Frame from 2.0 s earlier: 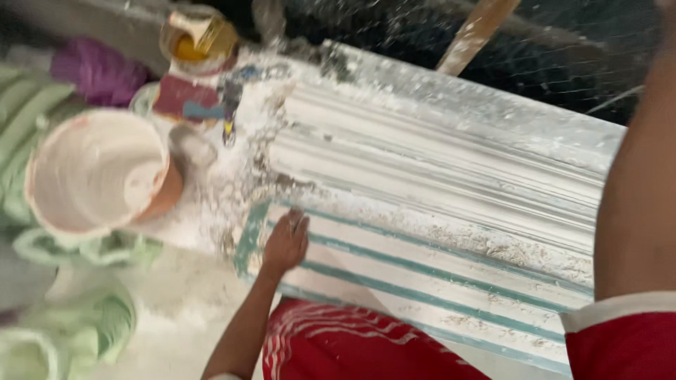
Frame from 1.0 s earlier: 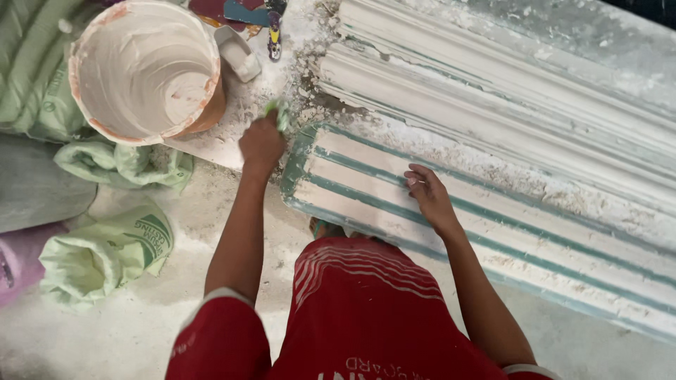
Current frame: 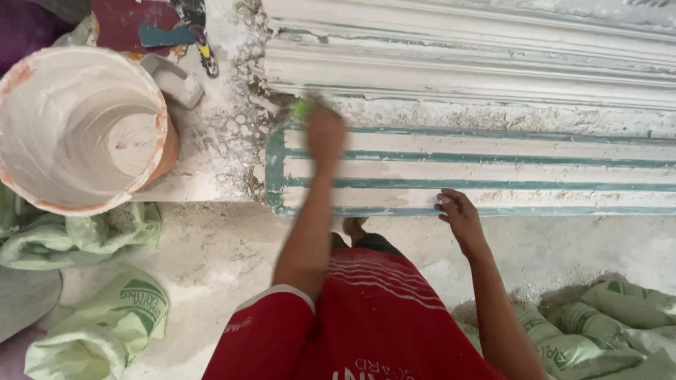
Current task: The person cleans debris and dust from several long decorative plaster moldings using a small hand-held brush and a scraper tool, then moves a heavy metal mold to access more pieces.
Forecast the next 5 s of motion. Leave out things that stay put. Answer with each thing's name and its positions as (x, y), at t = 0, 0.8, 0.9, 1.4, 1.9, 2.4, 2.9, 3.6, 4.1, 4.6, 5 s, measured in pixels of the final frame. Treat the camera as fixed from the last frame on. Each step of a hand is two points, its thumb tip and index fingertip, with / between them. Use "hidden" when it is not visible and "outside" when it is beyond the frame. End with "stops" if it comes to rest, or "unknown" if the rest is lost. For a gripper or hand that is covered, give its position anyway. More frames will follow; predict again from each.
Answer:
small green hand brush: (308, 109) (342, 159) (423, 156) (322, 184) (468, 140) (539, 153) (401, 119) (413, 131) (661, 125) (628, 157) (508, 176)
left hand: (335, 116)/(330, 106) (367, 181)/(364, 164) (444, 180)/(443, 145) (340, 198)/(331, 193) (462, 140)/(444, 126) (552, 143)/(541, 117) (409, 129)/(395, 125) (417, 142)/(420, 152) (662, 126)/(655, 93) (659, 170)/(624, 155) (518, 202)/(503, 194)
right hand: (447, 205)/(445, 196) (436, 219)/(425, 223) (444, 219)/(429, 221) (521, 223)/(497, 225) (564, 218)/(543, 217) (567, 176)/(556, 167) (587, 175)/(591, 168) (636, 162)/(641, 148) outside (666, 173)/(653, 157) outside

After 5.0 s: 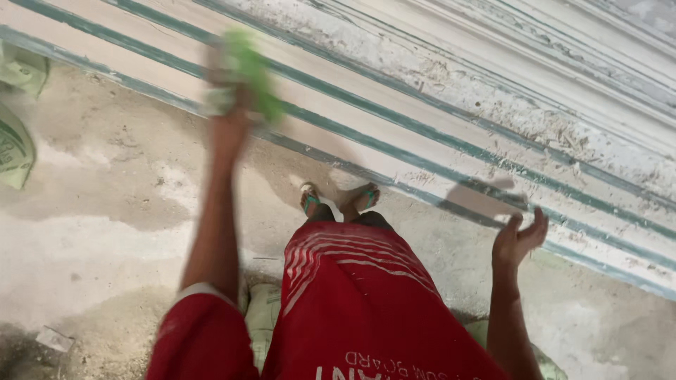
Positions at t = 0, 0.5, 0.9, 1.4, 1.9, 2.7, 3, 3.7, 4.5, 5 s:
small green hand brush: (243, 76) (443, 216) (257, 126) (597, 259) (365, 141) (487, 97) (382, 58) (481, 106) (537, 197) outside
left hand: (245, 113)/(244, 103) (444, 236)/(461, 197) (244, 131)/(206, 113) (591, 266)/(613, 238) (381, 163)/(362, 151) (472, 114)/(459, 106) (384, 73)/(356, 59) (484, 92)/(470, 100) (542, 186)/(530, 177) (675, 227)/(664, 200)
right hand: (523, 219)/(543, 211) (473, 236)/(459, 227) (517, 277)/(501, 262) (601, 278)/(570, 265) (646, 312)/(632, 308) (645, 230)/(661, 219) (636, 230)/(654, 216) outside outside outside

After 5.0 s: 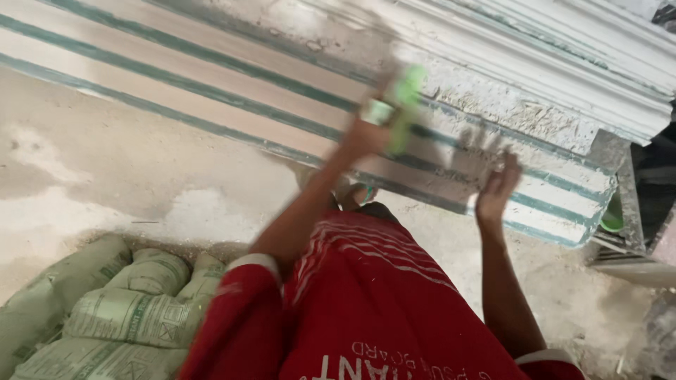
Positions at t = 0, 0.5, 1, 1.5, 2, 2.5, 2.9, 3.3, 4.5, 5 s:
small green hand brush: (397, 108) (263, 127) (419, 146) (618, 239) (460, 169) (520, 165) (578, 151) (435, 82) (560, 175) (642, 191)
left hand: (377, 110)/(370, 82) (290, 165)/(282, 151) (417, 187)/(413, 153) (670, 263)/(644, 220) (459, 208)/(455, 194) (541, 181)/(530, 165) (568, 175)/(570, 137) (469, 122)/(466, 81) (569, 181)/(574, 161) (666, 216)/(635, 190)
right hand: (499, 173)/(508, 149) (497, 241)/(486, 233) (554, 250)/(527, 239) (636, 216)/(618, 208) (605, 209)/(605, 198) (647, 183)/(623, 167) (656, 181)/(644, 171) (642, 176)/(614, 166) (663, 174)/(640, 167) (666, 180)/(635, 176)

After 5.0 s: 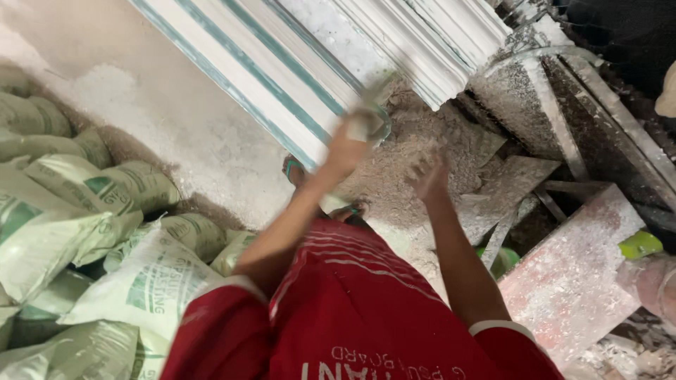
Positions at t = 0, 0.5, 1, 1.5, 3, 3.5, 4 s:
small green hand brush: (370, 108) (411, 176) (221, 138) outside outside outside hidden
left hand: (385, 146)/(372, 113) (413, 193)/(414, 177) (207, 144)/(228, 151) outside outside outside outside
right hand: (442, 152)/(432, 152) (409, 190)/(415, 181) (293, 112)/(305, 94) (4, 51)/outside outside outside unknown

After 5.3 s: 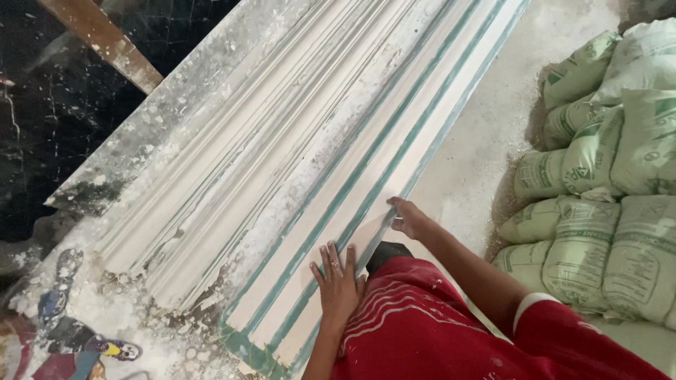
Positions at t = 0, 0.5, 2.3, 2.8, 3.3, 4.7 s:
long green-edged mold with plaster strips: (393, 153) (401, 147) (433, 124) (437, 147) (434, 135) (353, 155)
left hand: (362, 281)/(351, 252) (353, 276)/(343, 243) (346, 316)/(334, 298) unknown
right hand: (391, 207)/(395, 210) (392, 196)/(400, 198) (464, 92)/(473, 98) (457, 130)/(464, 136) (463, 94)/(461, 100) (331, 121)/(339, 122)

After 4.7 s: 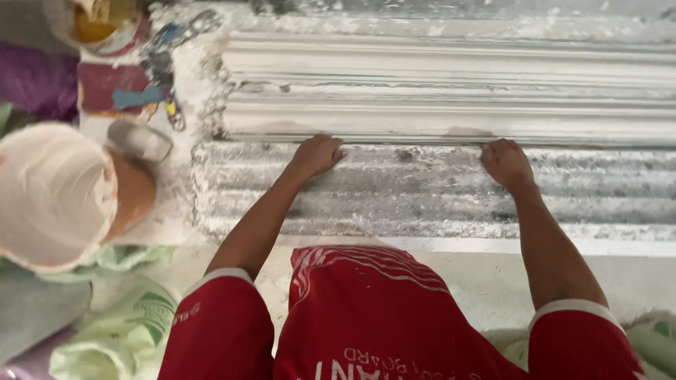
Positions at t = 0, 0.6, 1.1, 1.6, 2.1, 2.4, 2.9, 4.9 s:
long green-edged mold with plaster strips: (465, 192) (450, 193) (387, 191) (393, 200) (389, 198) (393, 194) (389, 196) (481, 193)
left hand: (349, 158)/(345, 149) (290, 164)/(292, 148) (229, 168)/(229, 151) (225, 151)/(217, 152) (225, 149)/(222, 147) (225, 152)/(221, 150) (215, 149)/(211, 138) (192, 174)/(194, 201)
right hand: (485, 150)/(488, 157) (476, 193)/(470, 179) (247, 244)/(245, 242) (236, 233)/(234, 234) (226, 230)/(229, 231) (227, 227)/(227, 229) (216, 231)/(211, 235) (494, 212)/(505, 208)

